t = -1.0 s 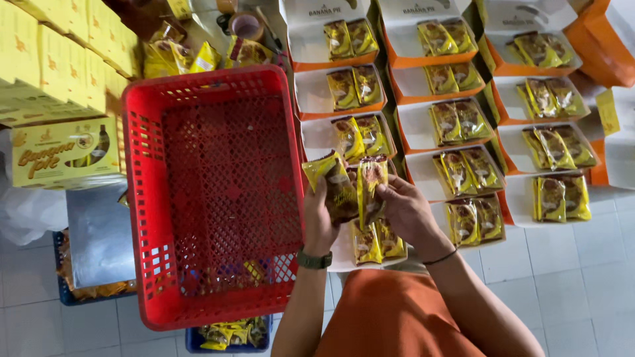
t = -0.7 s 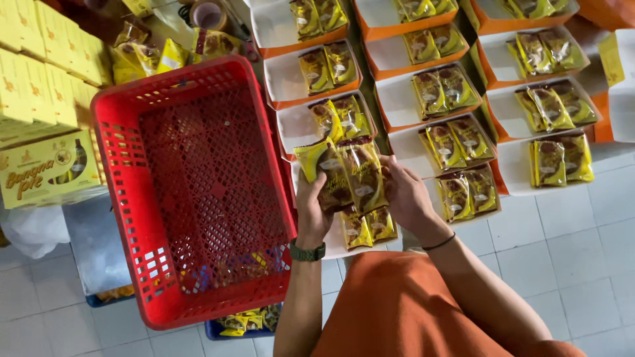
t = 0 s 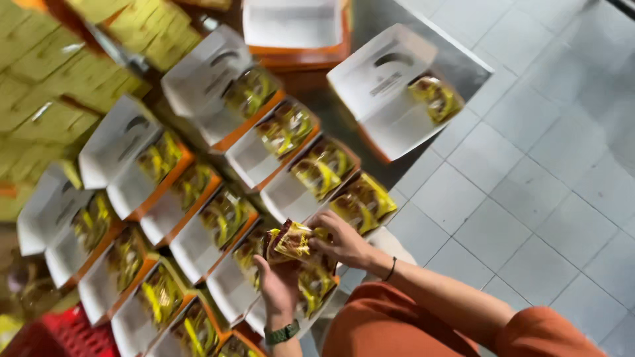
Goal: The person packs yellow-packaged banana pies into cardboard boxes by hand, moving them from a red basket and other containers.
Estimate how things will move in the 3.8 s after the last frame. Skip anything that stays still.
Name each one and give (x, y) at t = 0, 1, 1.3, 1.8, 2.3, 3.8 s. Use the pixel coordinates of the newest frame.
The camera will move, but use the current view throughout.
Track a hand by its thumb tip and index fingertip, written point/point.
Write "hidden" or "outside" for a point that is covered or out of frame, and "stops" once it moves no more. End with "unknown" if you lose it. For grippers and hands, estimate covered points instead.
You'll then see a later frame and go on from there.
bunch of yellow banana pie packets: (289, 241) (400, 120) (406, 124) (397, 123) hidden hidden
open white and orange banana pie box: (397, 92) (378, 104) (385, 107) (384, 102) hidden hidden
red plastic basket: (55, 339) (55, 339) (55, 339) (55, 339) (55, 339) outside
left hand: (257, 262)/(288, 237) (396, 118)/(383, 129) (403, 119)/(397, 140) (294, 252)/(295, 240) outside outside
right hand: (310, 249)/(309, 238) (438, 117)/(435, 107) (447, 115)/(443, 101) (403, 128)/(407, 103) (309, 213)/(303, 211) outside

